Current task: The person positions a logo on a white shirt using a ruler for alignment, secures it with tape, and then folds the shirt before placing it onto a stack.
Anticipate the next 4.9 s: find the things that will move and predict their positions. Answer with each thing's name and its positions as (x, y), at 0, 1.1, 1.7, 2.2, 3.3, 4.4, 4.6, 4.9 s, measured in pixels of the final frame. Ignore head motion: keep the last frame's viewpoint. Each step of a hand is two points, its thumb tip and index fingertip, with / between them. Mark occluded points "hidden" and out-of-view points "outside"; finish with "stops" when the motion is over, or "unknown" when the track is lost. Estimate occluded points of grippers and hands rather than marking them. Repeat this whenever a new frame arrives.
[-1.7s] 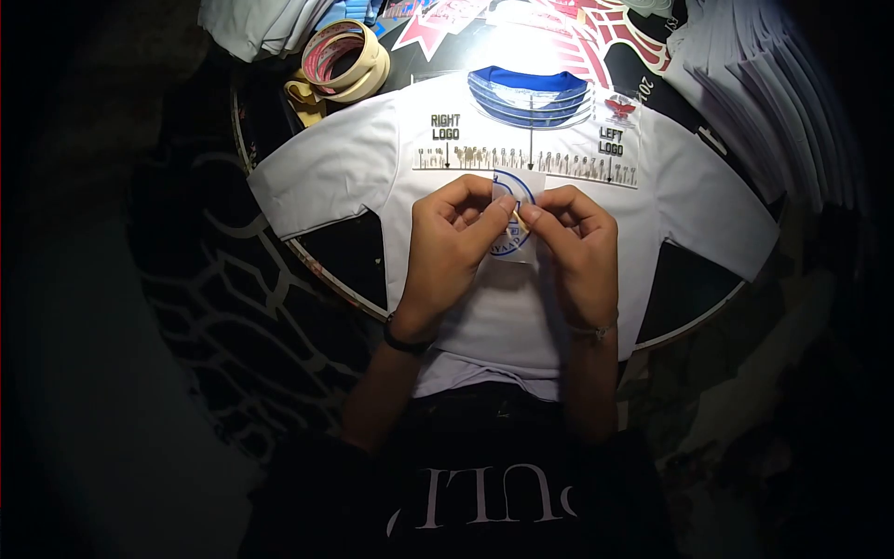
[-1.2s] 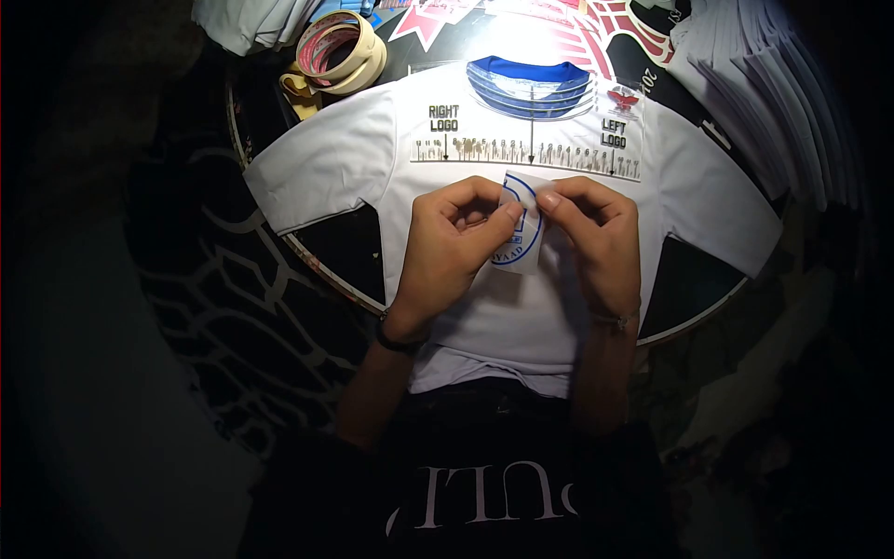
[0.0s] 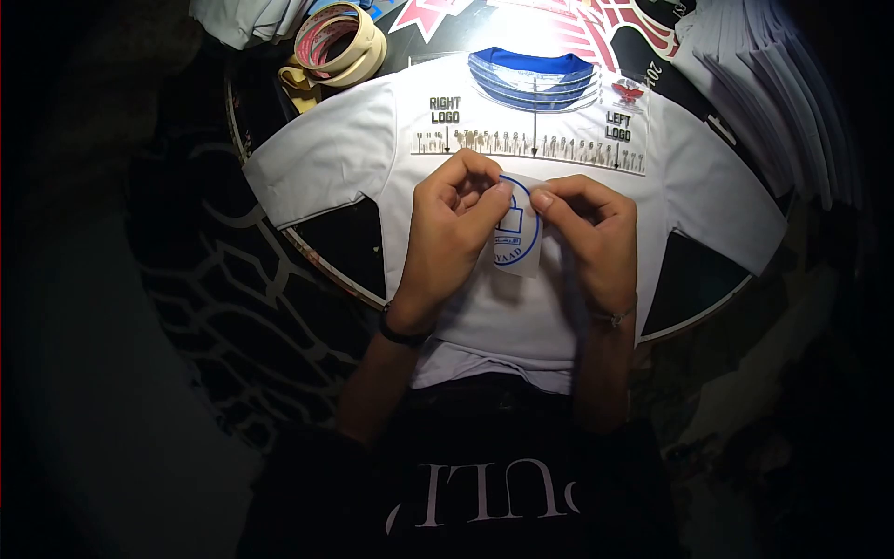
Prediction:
clear transfer sheet with round blue logo: (511, 224) (510, 229) (510, 239) (505, 264) (520, 264) (547, 263) (553, 260) (591, 227)
left hand: (511, 186)/(504, 184) (497, 178)/(498, 186) (500, 195)/(490, 197) (486, 215)/(476, 220) (496, 255)/(491, 254) (528, 266)/(518, 265) (528, 249)/(522, 247) (535, 216)/(536, 192)
right hand: (535, 197)/(529, 190) (532, 200)/(526, 195) (531, 210)/(525, 208) (522, 234)/(515, 231) (564, 246)/(553, 237) (556, 239)/(568, 228) (566, 238)/(575, 224) (616, 218)/(619, 199)

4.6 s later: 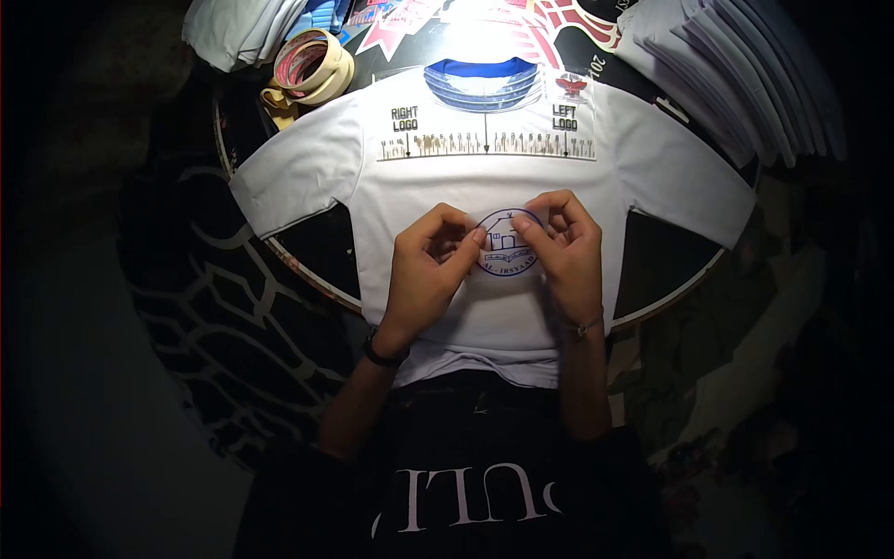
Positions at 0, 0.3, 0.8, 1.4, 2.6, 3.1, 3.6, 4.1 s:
clear transfer sheet with round blue logo: (507, 242) (544, 210) (586, 209) (567, 196) (548, 192) (544, 190) (547, 189) hidden
left hand: (482, 233)/(477, 232) (487, 203)/(485, 181) (513, 246)/(542, 203) (513, 242)/(523, 204) (536, 232)/(531, 185) (538, 230)/(529, 171) (497, 171)/(515, 138) (479, 156)/(501, 110)
right hand: (517, 220)/(525, 207) (565, 198)/(568, 182) (607, 198)/(607, 183) (585, 181)/(588, 167) (560, 201)/(560, 175) (557, 204)/(555, 168) (550, 208)/(554, 172) unknown

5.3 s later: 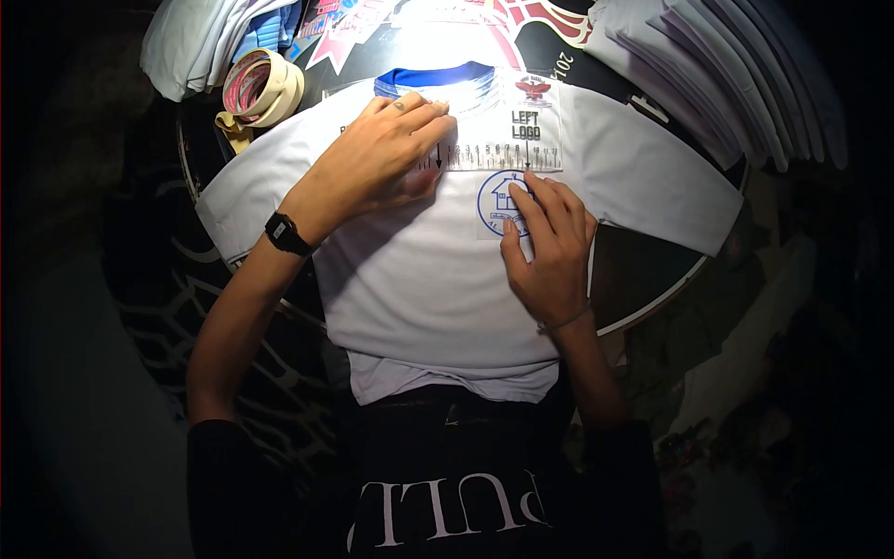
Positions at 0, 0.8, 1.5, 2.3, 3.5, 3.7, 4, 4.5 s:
left hand: (424, 170)/(450, 122) (425, 170)/(452, 123) (445, 172)/(451, 123) (480, 194)/(456, 119) (472, 233)/(482, 191) stops
right hand: (510, 226)/(515, 190) (513, 225)/(515, 188) (516, 226)/(516, 187) (514, 225)/(515, 186) (541, 229)/(544, 189) stops

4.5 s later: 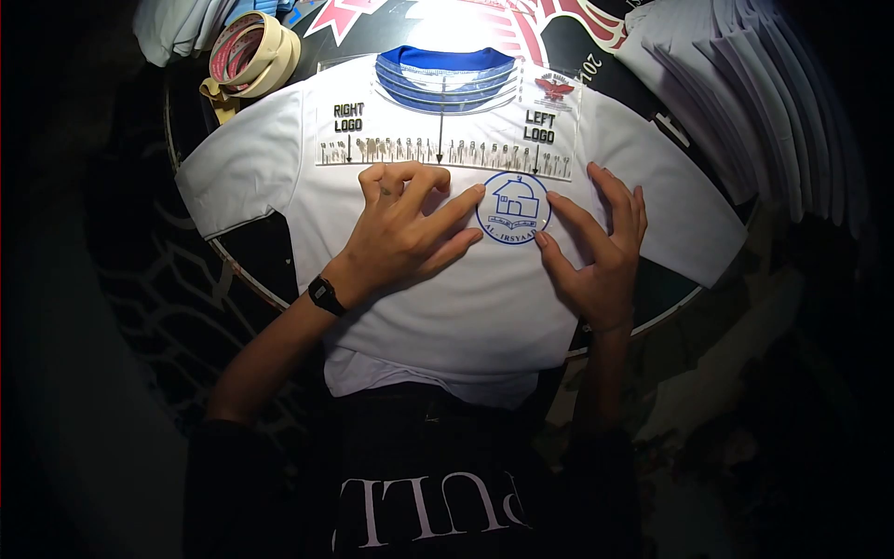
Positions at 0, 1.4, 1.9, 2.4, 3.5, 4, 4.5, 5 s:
left hand: (467, 237)/(480, 193) (467, 240)/(480, 195) (470, 239)/(480, 195) (472, 240)/(479, 196) (470, 242)/(478, 196) (469, 241)/(477, 196) (469, 242)/(477, 196) (475, 241)/(515, 213)

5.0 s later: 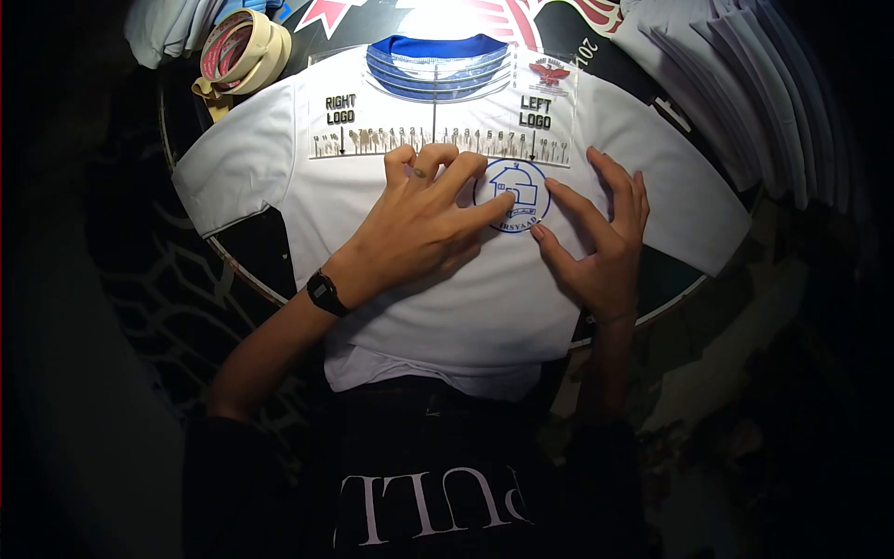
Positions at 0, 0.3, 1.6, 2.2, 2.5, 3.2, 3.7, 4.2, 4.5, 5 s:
left hand: (472, 230)/(512, 200) (473, 220)/(511, 198) (475, 224)/(481, 195) (470, 226)/(483, 191) (474, 225)/(481, 193) (478, 231)/(506, 198) (474, 221)/(509, 196) (471, 212)/(505, 194) (345, 196)/(352, 170) (237, 76)/(231, 61)

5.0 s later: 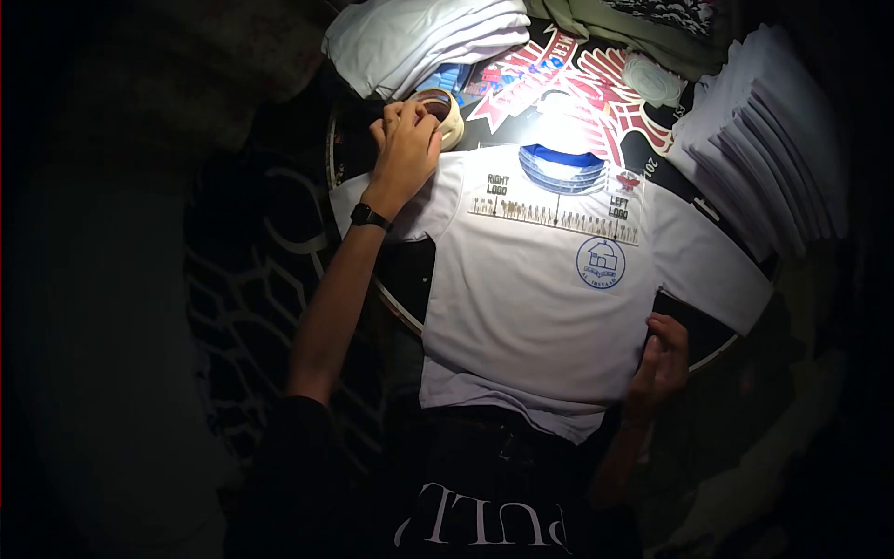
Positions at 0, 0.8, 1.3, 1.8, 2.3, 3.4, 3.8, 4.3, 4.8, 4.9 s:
roll of masking tape: (434, 115) (481, 308) (471, 330) (478, 326) (480, 362) (472, 348) (457, 320) (465, 324) (437, 288) (447, 286)
small piece of masking tape: hidden hidden hidden hidden hidden hidden hidden hidden (507, 362) (487, 375)
left hand: (436, 136)/(435, 123) (490, 353)/(491, 342) (488, 362)/(476, 353) (481, 365)/(467, 339) (482, 393)/(490, 365) (485, 374)/(481, 369) (489, 372)/(477, 369) (496, 371)/(483, 366) (449, 302)/(442, 297) (455, 297)/(449, 289)
right hand: (655, 340)/(652, 322) (508, 346)/(514, 335) (508, 356)/(514, 350) (503, 359)/(508, 348) (501, 373)/(506, 358) (495, 366)/(501, 358) (501, 359)/(504, 356) (501, 362)/(506, 356) (506, 362)/(505, 347) (487, 376)/(484, 354)

